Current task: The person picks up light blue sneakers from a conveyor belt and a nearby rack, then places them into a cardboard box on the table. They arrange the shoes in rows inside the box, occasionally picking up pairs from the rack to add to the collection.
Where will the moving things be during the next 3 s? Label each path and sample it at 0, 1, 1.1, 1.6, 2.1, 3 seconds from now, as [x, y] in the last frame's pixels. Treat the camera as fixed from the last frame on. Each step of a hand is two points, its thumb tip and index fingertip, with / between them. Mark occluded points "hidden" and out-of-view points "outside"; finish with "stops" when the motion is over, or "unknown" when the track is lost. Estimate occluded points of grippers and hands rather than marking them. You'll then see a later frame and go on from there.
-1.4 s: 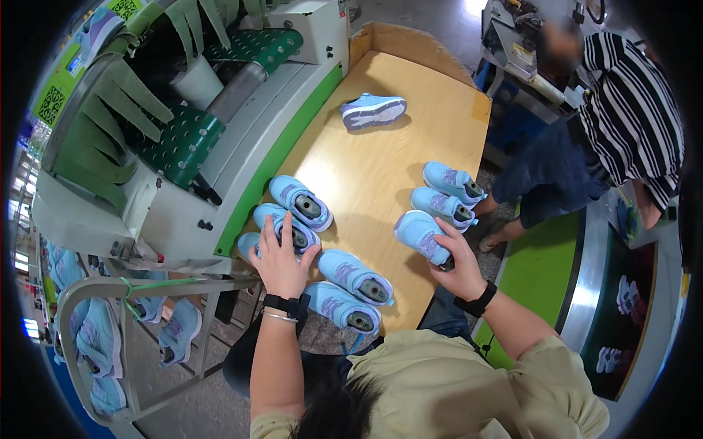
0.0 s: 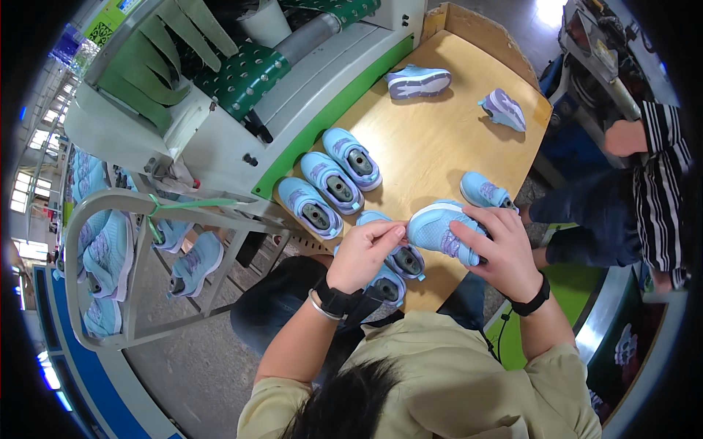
light blue sneaker: [448, 233] [445, 242] [445, 243] [446, 243] [448, 246] [450, 253]
left hand: [402, 231]/[409, 228] [401, 241]/[406, 239] [403, 241]/[406, 238] [402, 240]/[409, 239] [404, 245]/[408, 244] [408, 249]/[415, 245]
right hand: [470, 256]/[454, 227] [467, 265]/[449, 239] [465, 265]/[448, 240] [467, 269]/[453, 239] [466, 269]/[454, 241] [462, 277]/[460, 243]

